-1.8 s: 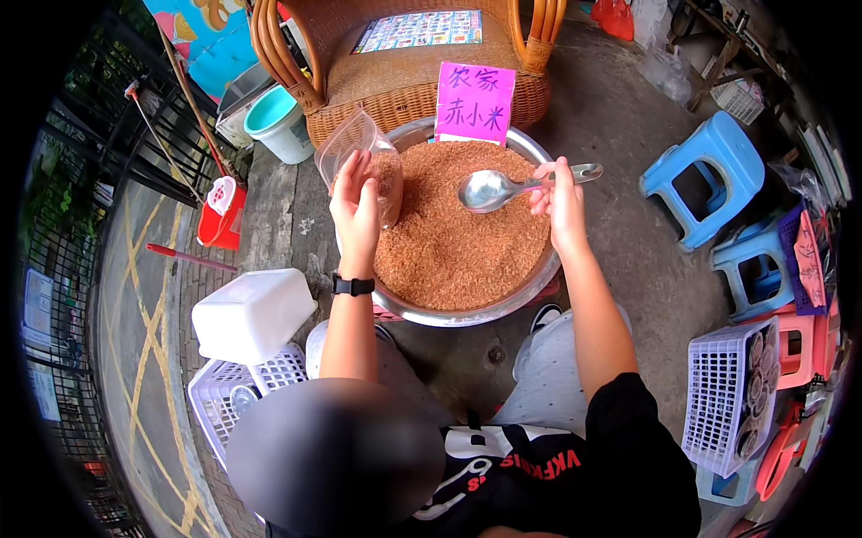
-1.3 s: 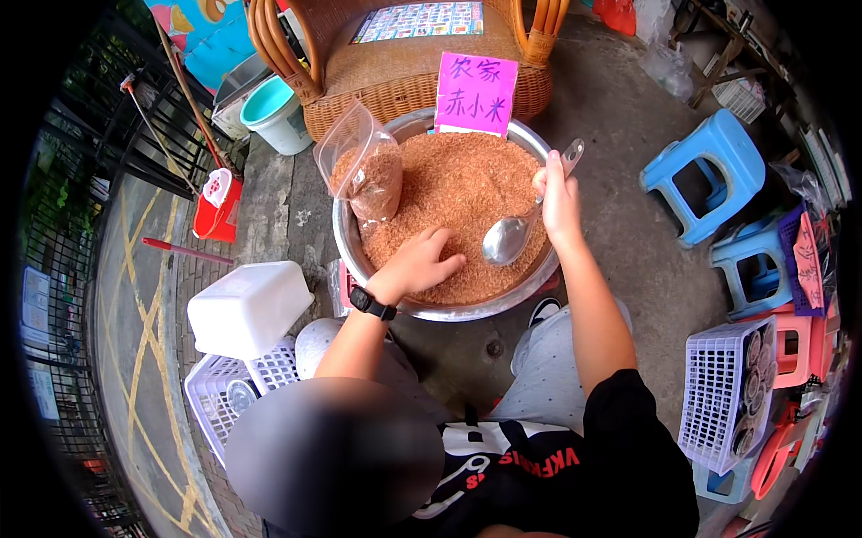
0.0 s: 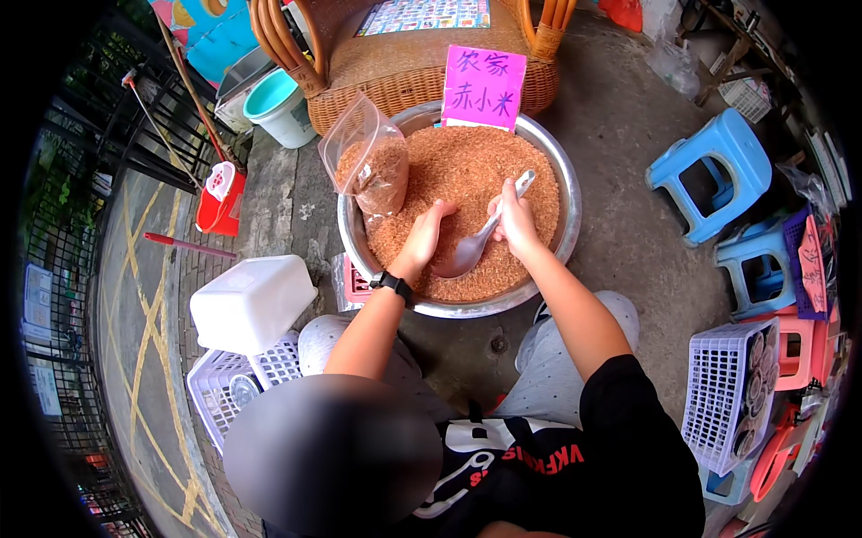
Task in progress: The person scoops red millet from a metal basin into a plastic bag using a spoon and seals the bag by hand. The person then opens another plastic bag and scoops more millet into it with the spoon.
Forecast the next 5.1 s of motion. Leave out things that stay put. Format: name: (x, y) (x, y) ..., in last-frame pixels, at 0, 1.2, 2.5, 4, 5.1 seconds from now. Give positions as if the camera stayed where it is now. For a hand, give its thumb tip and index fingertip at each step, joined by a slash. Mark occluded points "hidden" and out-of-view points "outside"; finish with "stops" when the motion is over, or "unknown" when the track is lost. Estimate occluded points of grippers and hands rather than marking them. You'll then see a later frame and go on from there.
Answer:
metal serving spoon: (485, 231) (498, 232) (506, 230) (509, 233) (507, 206)
left hand: (438, 199)/(455, 204) (441, 195)/(456, 199) (446, 194)/(458, 199) (441, 196)/(453, 199) (425, 184)/(441, 184)
right hand: (510, 176)/(495, 210) (508, 175)/(502, 209) (513, 172)/(509, 204) (516, 187)/(511, 218) (548, 173)/(520, 192)

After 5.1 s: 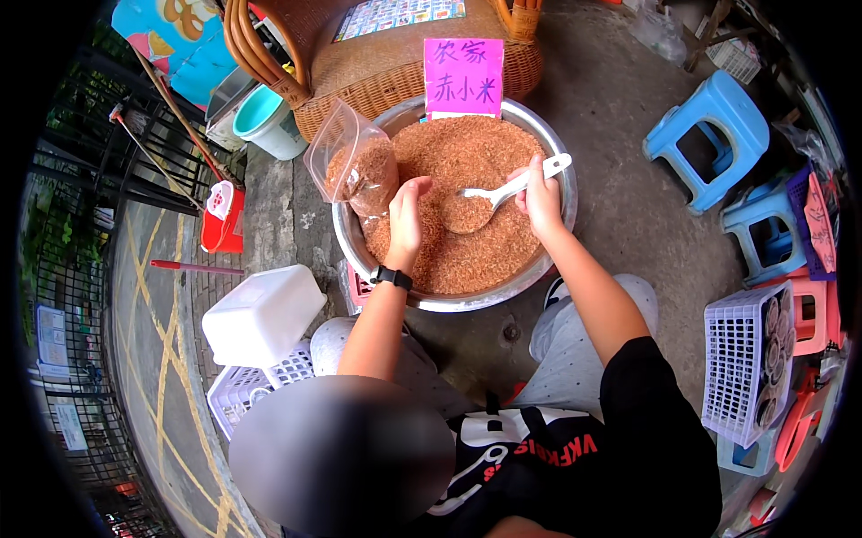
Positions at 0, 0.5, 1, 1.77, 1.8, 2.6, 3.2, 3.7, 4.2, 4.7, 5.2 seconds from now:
metal serving spoon: (501, 194) (497, 215) (491, 199) (499, 209) (500, 209) (504, 179) (492, 136) (466, 136) (428, 153) (497, 114) (492, 164)
clear zip bag of red millet: (358, 163) (358, 163) (358, 163) (358, 163) (358, 163) (358, 163) (359, 163) (377, 165) (387, 162) (382, 155) (360, 161)
left hand: (416, 181)/(432, 179) (431, 184)/(447, 185) (443, 187)/(472, 197) (436, 181)/(452, 183) (437, 181)/(454, 183) (389, 173)/(400, 164) (345, 184)/(337, 184) (405, 195)/(404, 187) (417, 192)/(416, 187) (391, 177)/(389, 179) (327, 147)/(338, 157)
right hand: (539, 155)/(513, 177) (515, 169)/(500, 198) (520, 159)/(498, 185) (519, 163)/(503, 190) (519, 164)/(502, 189) (539, 146)/(510, 163) (533, 114)/(505, 126) (506, 114)/(486, 126) (436, 144)/(433, 138) (541, 105)/(518, 110) (513, 124)/(509, 142)

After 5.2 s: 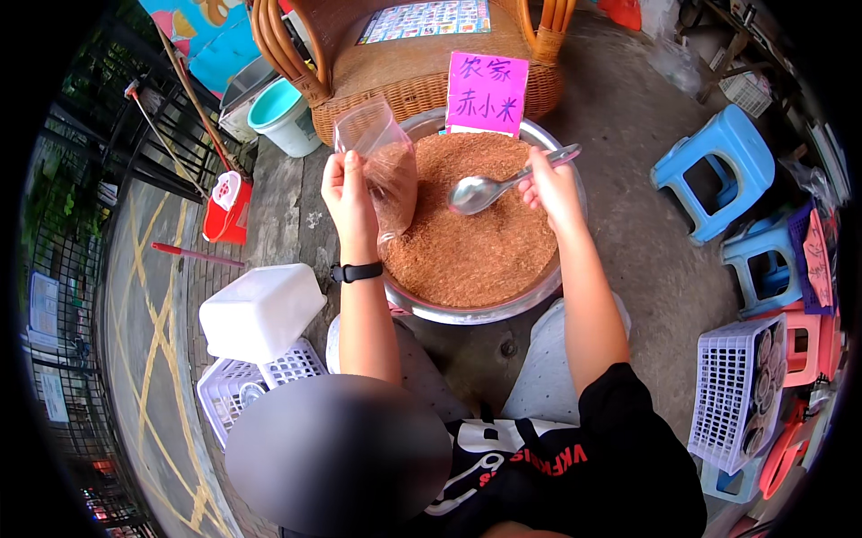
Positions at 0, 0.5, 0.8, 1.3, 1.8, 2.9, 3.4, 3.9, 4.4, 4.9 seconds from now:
metal serving spoon: (509, 183) (521, 190) (526, 194) (528, 197) (496, 212) (489, 205) (471, 185) (530, 171) (566, 185) (504, 194)
clear zip bag of red millet: (381, 167) (419, 190) (390, 174) (387, 170) (396, 175) (368, 177) (359, 177) stops
left hand: (352, 150)/(361, 161) (337, 148)/(346, 157) (320, 149)/(325, 146) (333, 134)/(343, 145) (347, 141)/(357, 144) (295, 155)/(309, 151) (315, 170)/(287, 163) (429, 174)/(434, 163) (448, 184)/(434, 169) (452, 183)/(442, 170)
right hand: (534, 146)/(528, 163) (538, 152)/(534, 166) (539, 156)/(538, 164) (540, 160)/(538, 172) (541, 191)/(549, 200) (515, 200)/(531, 202) (496, 157)/(499, 161) (581, 134)/(574, 135) (617, 158)/(607, 161) (545, 170)/(534, 183)

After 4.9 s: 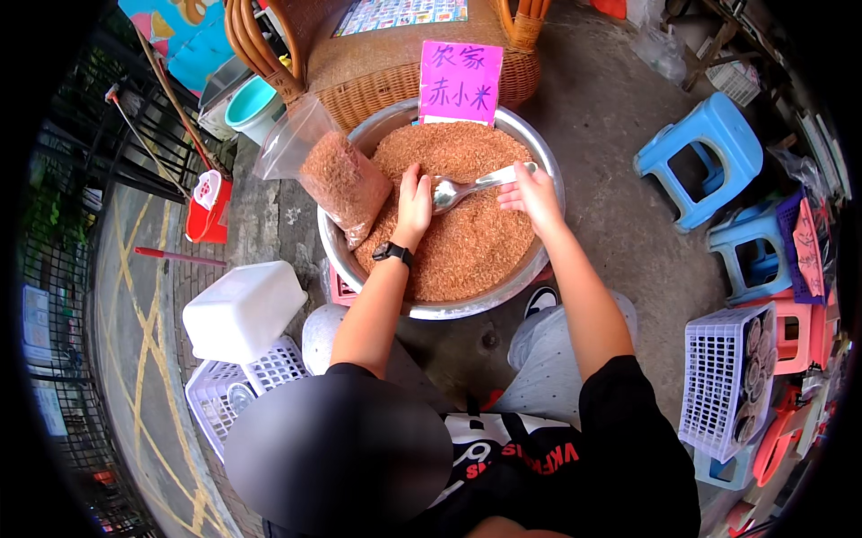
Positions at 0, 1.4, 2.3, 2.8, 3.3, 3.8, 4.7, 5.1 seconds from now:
metal serving spoon: (478, 184) (485, 190) (545, 177) (529, 178) (489, 189) (515, 179) (512, 190) (478, 190)
left hand: (425, 175)/(416, 161) (439, 181)/(433, 171) (408, 177)/(408, 171) (412, 179)/(411, 173) (435, 179)/(431, 171) (404, 168)/(404, 158) (426, 186)/(419, 178) (428, 168)/(427, 156)
right hand: (520, 158)/(509, 172) (517, 166)/(500, 187) (587, 157)/(568, 174) (569, 153)/(552, 175) (523, 163)/(505, 191) (561, 161)/(540, 176) (548, 168)/(527, 195) (513, 168)/(494, 188)

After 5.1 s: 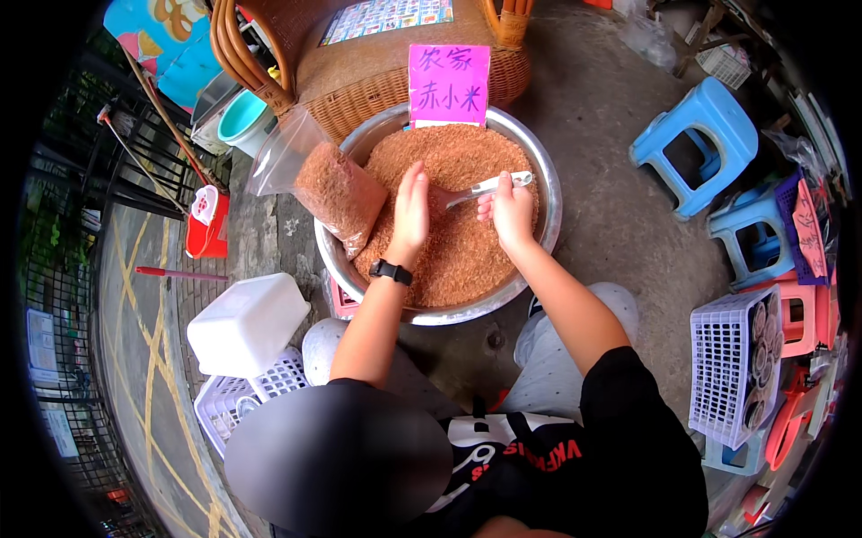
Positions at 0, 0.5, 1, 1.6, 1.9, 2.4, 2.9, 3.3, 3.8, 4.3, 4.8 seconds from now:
metal serving spoon: (473, 192) (519, 173) (520, 184) (470, 177) (465, 163) (462, 141) (453, 136) (448, 131) (425, 144) (437, 123) (458, 173)
clear zip bag of red millet: (325, 182) (325, 182) (325, 182) (325, 182) (325, 182) (323, 181) (341, 175) (348, 168) (349, 167) (343, 163) (328, 176)
left hand: (420, 173)/(420, 161) (400, 182)/(397, 176) (417, 186)/(410, 178) (383, 162)/(388, 143) (262, 192)/(242, 183) (293, 187)/(285, 177) (343, 189)/(345, 182) (378, 196)/(381, 191) (384, 196)/(388, 187) (371, 193)/(375, 181) (339, 176)/(316, 174)
right hand: (507, 168)/(489, 189) (563, 157)/(546, 171) (555, 163)/(538, 187) (516, 158)/(496, 175) (515, 143)/(494, 158) (527, 126)/(498, 140) (518, 121)/(486, 133) (512, 120)/(482, 130) (466, 132)/(449, 127) (495, 126)/(472, 116) (508, 125)/(488, 141)

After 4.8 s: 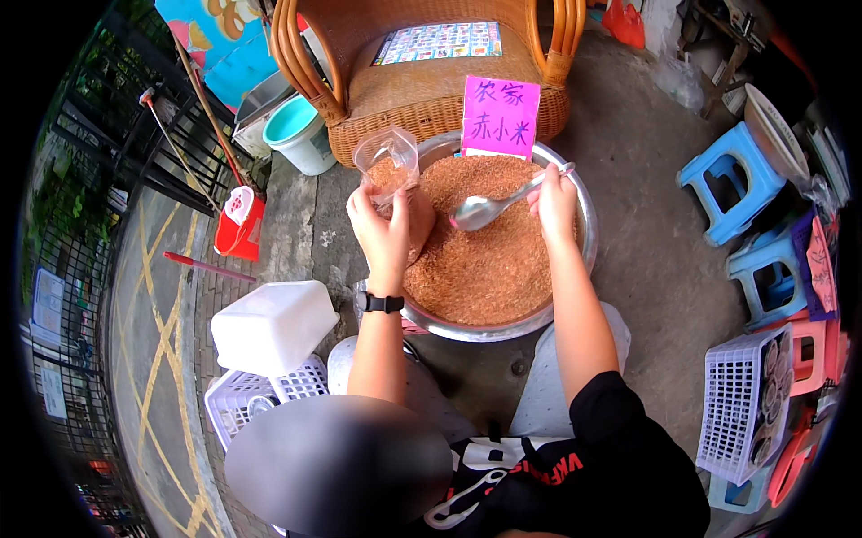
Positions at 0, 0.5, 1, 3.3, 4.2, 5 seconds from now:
metal serving spoon: (508, 202) (519, 222) (545, 226) (535, 231) stops
clear zip bag of red millet: (396, 188) (386, 200) (384, 199) (441, 224) (442, 235) (444, 242)
left hand: (400, 191)/(379, 186) (346, 189)/(351, 195) (360, 187)/(343, 185) (376, 185)/(382, 183) (453, 216)/(444, 177) (458, 211)/(454, 204)
right hand: (557, 161)/(538, 175) (561, 184)/(558, 198) (601, 216)/(599, 222) (489, 186)/(479, 173) (481, 202)/(486, 201) (483, 206)/(485, 199)

